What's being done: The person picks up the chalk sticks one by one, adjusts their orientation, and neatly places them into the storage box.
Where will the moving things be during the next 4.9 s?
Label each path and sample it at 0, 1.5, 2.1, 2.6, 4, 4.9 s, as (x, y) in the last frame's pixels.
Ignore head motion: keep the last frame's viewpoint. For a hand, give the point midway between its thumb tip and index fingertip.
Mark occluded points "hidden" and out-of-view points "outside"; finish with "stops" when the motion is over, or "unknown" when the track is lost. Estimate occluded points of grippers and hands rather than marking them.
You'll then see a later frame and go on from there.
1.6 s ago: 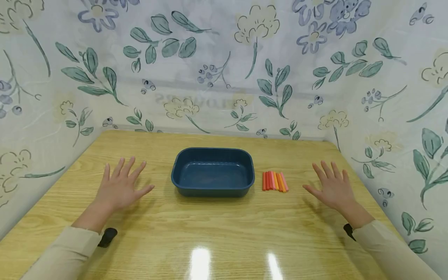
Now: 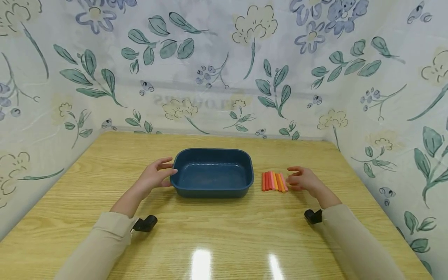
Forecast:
pink chalk stick: (284, 182) (281, 167) (265, 157) (249, 151) (203, 152) (192, 162)
right hand: (274, 174) (270, 162) (255, 153) (238, 147) (194, 153) (186, 167)

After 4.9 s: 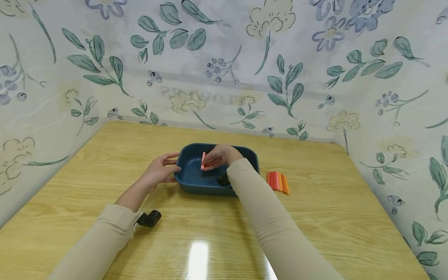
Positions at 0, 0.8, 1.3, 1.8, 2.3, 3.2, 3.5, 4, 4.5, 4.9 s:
right hand: (192, 162) (193, 163) (194, 146) (208, 147) (229, 154) (264, 166) (272, 171) (276, 177) (274, 180) (276, 177)

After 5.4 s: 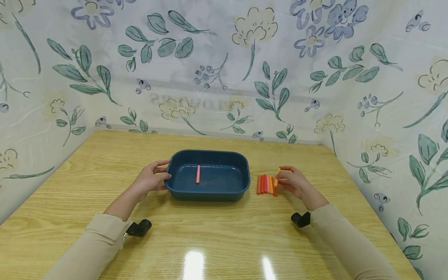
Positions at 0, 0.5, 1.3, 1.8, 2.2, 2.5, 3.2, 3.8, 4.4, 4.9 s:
yellow-orange chalk stick: (277, 177) (268, 172) (249, 161) (235, 153) (224, 148) (215, 147) (202, 158) (203, 170) (202, 174) (202, 174)
right hand: (267, 171) (258, 166) (238, 156) (225, 148) (213, 144) (204, 144) (190, 156) (192, 169) (194, 169) (193, 154)

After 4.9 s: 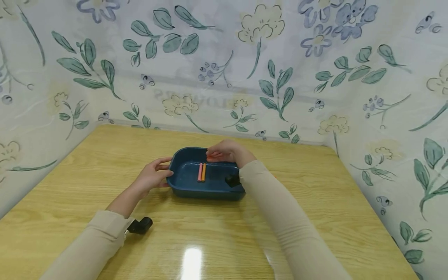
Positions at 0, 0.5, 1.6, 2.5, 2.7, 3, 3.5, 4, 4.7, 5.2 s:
dark orange chalk stick: (277, 187) (277, 187) (277, 187) (277, 187) (277, 187) (277, 185) (279, 185) (279, 179) (263, 163) (249, 155)
right hand: (196, 152) (202, 153) (240, 164) (263, 178) (264, 179) (265, 181) (266, 180) (265, 172) (251, 157) (238, 149)

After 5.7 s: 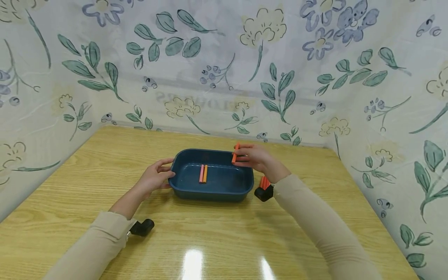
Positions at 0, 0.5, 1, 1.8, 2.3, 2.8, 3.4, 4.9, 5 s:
dark orange chalk stick: (235, 153) (222, 151) (214, 160) (209, 173) stops
right hand: (223, 149) (210, 149) (202, 159) (201, 169) (200, 155) (209, 155) (236, 166) (261, 181) (262, 181)

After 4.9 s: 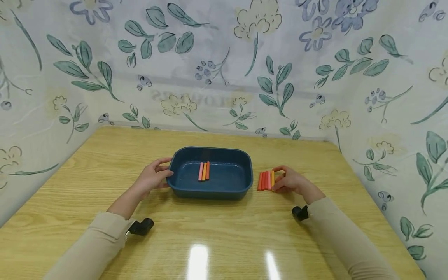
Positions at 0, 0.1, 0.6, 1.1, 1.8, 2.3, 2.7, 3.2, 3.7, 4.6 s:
yellow-orange chalk stick: (273, 180) (274, 179) (273, 176) (267, 166) (248, 154) (232, 150) (219, 148) (212, 163) (211, 170) (211, 172)
right hand: (260, 178) (261, 177) (261, 171) (255, 161) (237, 150) (220, 146) (207, 147) (200, 162) (200, 170) (208, 152)

